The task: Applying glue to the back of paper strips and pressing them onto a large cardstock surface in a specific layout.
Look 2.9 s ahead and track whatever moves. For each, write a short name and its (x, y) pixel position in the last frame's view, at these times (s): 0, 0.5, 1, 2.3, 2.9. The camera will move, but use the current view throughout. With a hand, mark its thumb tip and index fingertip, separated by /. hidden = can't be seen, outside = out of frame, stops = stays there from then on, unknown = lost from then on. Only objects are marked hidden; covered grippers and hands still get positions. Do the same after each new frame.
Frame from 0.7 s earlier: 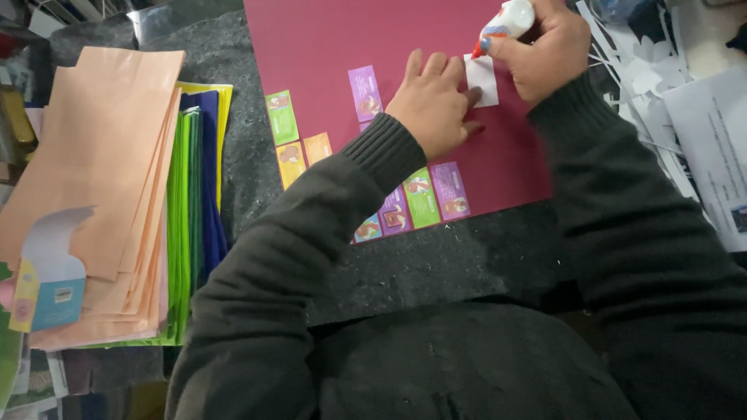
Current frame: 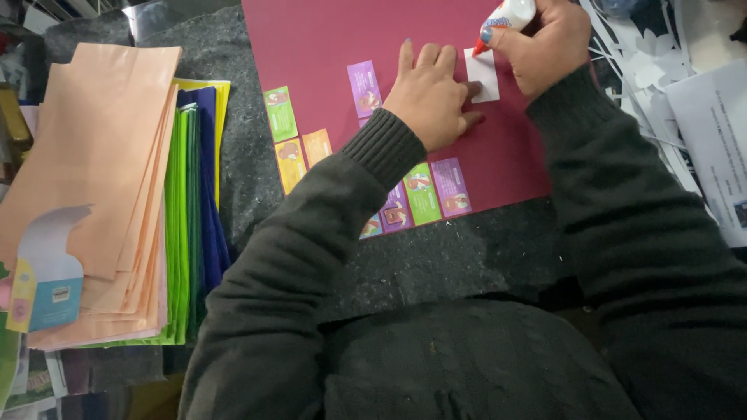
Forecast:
white glue bottle with orange nozzle: (505, 20) (518, 17) (519, 28) (517, 39) (505, 49)
left hand: (478, 116)/(470, 89) (480, 120)/(468, 93) (473, 108)/(467, 82) (455, 102)/(465, 87) (458, 100)/(465, 84)
right hand: (493, 26)/(503, 26) (513, 24)/(518, 28) (522, 39)/(526, 39) (517, 42)/(525, 38) (501, 57)/(501, 55)

